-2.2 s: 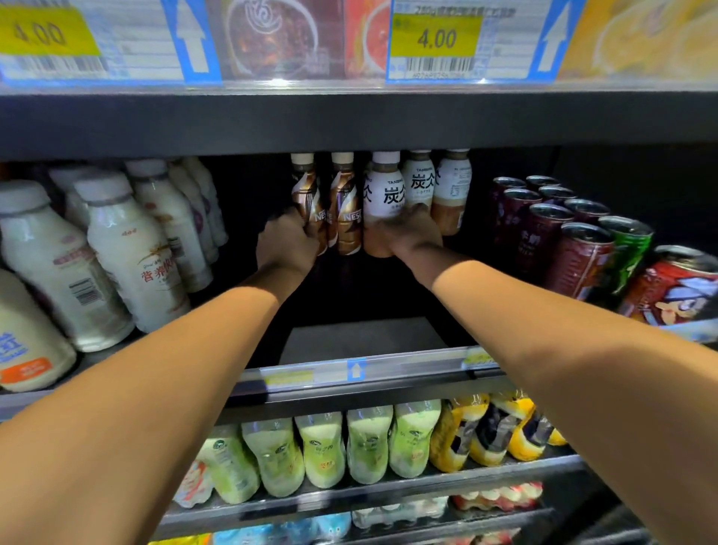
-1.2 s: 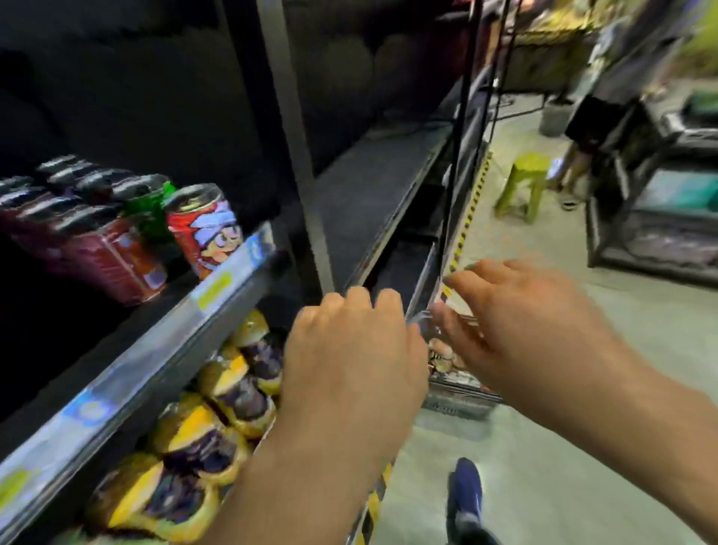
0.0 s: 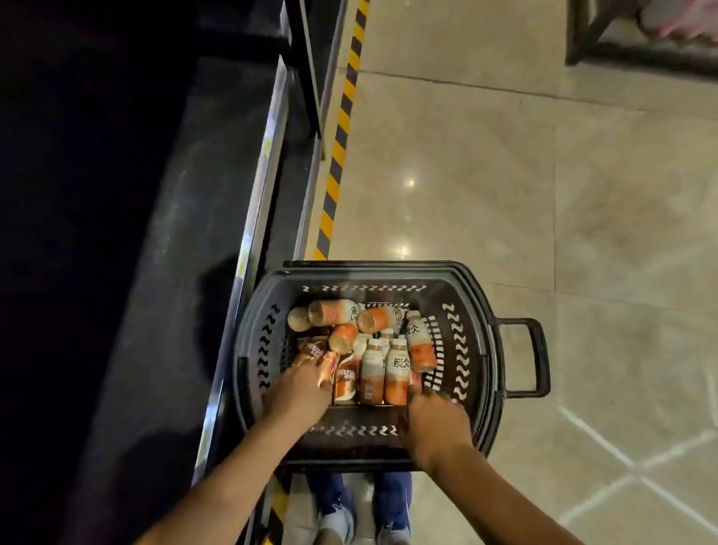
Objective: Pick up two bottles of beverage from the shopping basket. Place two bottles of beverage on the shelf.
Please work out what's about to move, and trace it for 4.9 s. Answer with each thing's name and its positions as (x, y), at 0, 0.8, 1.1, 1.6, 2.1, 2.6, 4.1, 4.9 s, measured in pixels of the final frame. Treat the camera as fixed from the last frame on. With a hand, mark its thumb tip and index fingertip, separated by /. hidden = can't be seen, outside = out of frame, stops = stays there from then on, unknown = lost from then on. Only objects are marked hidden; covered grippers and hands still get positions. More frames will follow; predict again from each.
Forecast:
brown Nescafe coffee bottle: (312, 357) (306, 357) (313, 376) hidden hidden hidden hidden hidden
white and orange Tanbing latte bottle: (374, 371) (365, 365) (381, 386) outside hidden hidden hidden hidden
left hand: (333, 376)/(322, 378) (325, 344)/(306, 345) (329, 362)/(316, 376) unknown
right hand: (402, 423)/(408, 400) (348, 354)/(371, 357) (361, 364)/(392, 362) unknown

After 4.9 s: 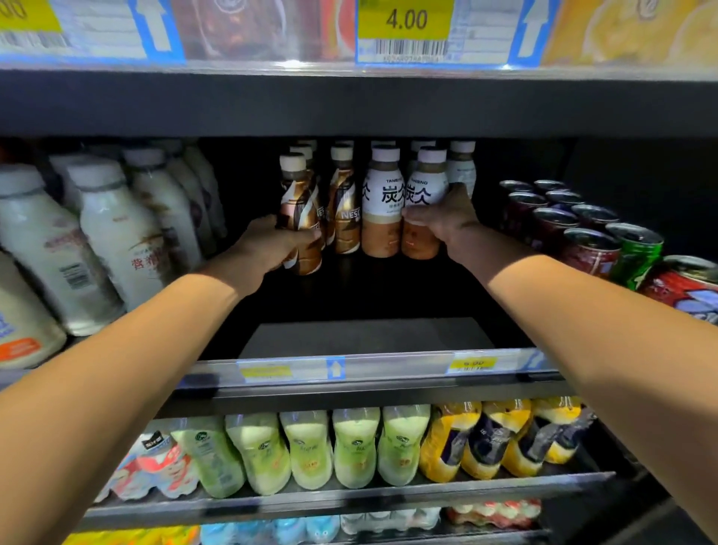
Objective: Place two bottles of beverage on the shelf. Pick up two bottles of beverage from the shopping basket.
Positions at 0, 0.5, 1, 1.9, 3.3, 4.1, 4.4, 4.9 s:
left hand: (321, 232)/(307, 223) (323, 232)/(307, 224) (322, 216)/(290, 203) outside outside outside outside outside
right hand: (398, 209)/(433, 193) (398, 210)/(423, 194) (405, 206)/(435, 203) outside outside outside outside outside

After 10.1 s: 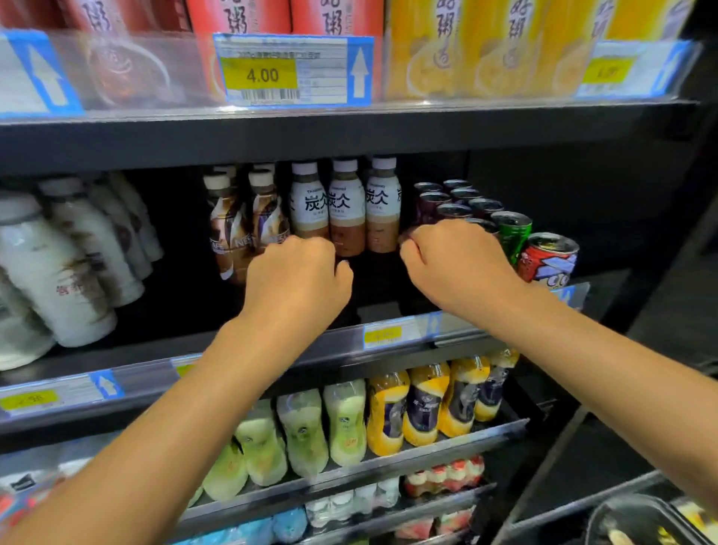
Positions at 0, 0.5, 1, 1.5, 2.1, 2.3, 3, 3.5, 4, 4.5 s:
left hand: (342, 257)/(319, 276) outside/(717, 432) outside outside outside outside outside outside outside outside
right hand: (407, 239)/(423, 257) outside outside outside outside outside outside outside outside outside

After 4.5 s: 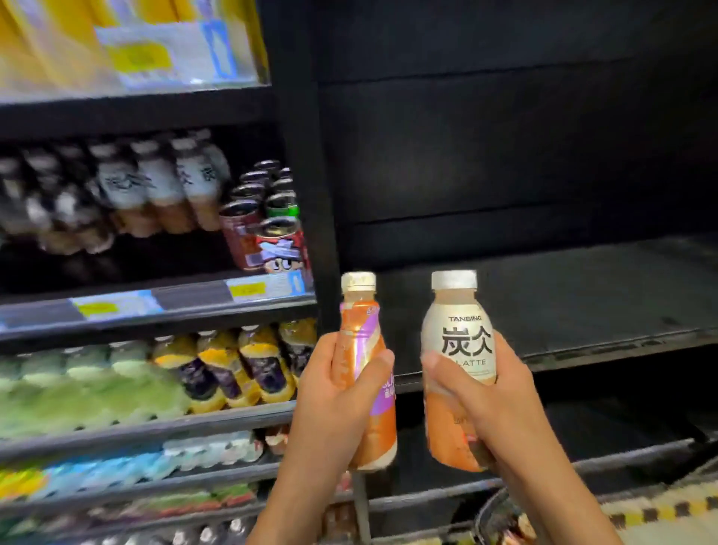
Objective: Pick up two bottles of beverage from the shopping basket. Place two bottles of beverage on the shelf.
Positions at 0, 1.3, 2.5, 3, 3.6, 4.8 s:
purple and orange Nescafe bottle: (365, 371) outside (22, 222) (19, 221) (6, 223) hidden
white and orange Tanbing latte bottle: (459, 371) (18, 227) (102, 205) (103, 204) (92, 204) hidden
left hand: (397, 355)/(381, 347) outside (37, 228)/(32, 212) (34, 228)/(29, 212) (16, 223)/(22, 216) outside/(488, 544)
right hand: (425, 357)/(442, 344) outside/(52, 228) (83, 211)/(133, 195) (82, 210)/(139, 194) (75, 218)/(132, 203) outside

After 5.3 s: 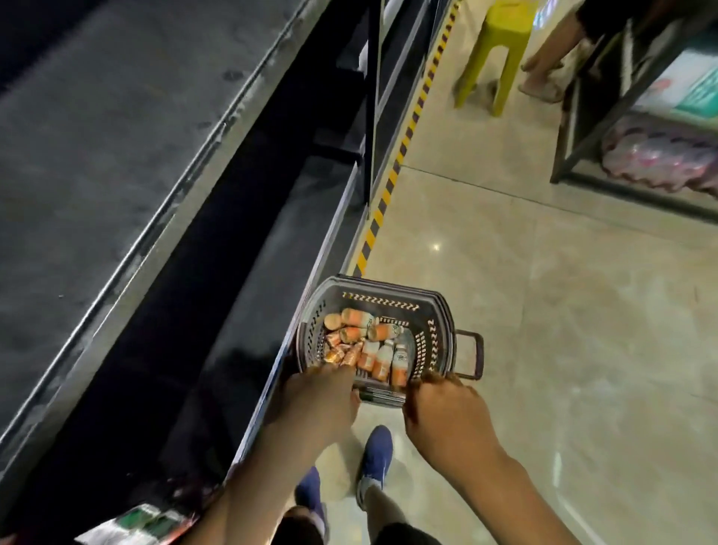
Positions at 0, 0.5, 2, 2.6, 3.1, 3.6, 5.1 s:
white and orange Tanbing latte bottle: (358, 318) (358, 318) (374, 301) (278, 285) hidden hidden hidden
white and orange Tanbing latte bottle: (385, 331) (385, 331) (411, 331) (394, 270) outside hidden hidden
left hand: (360, 382)/(353, 378) (356, 342)/(353, 341) (389, 307)/(380, 303) (318, 279)/(310, 278) unknown
right hand: (408, 397)/(408, 390) (394, 352)/(397, 354) (393, 318)/(416, 320) (360, 270)/(389, 233) unknown

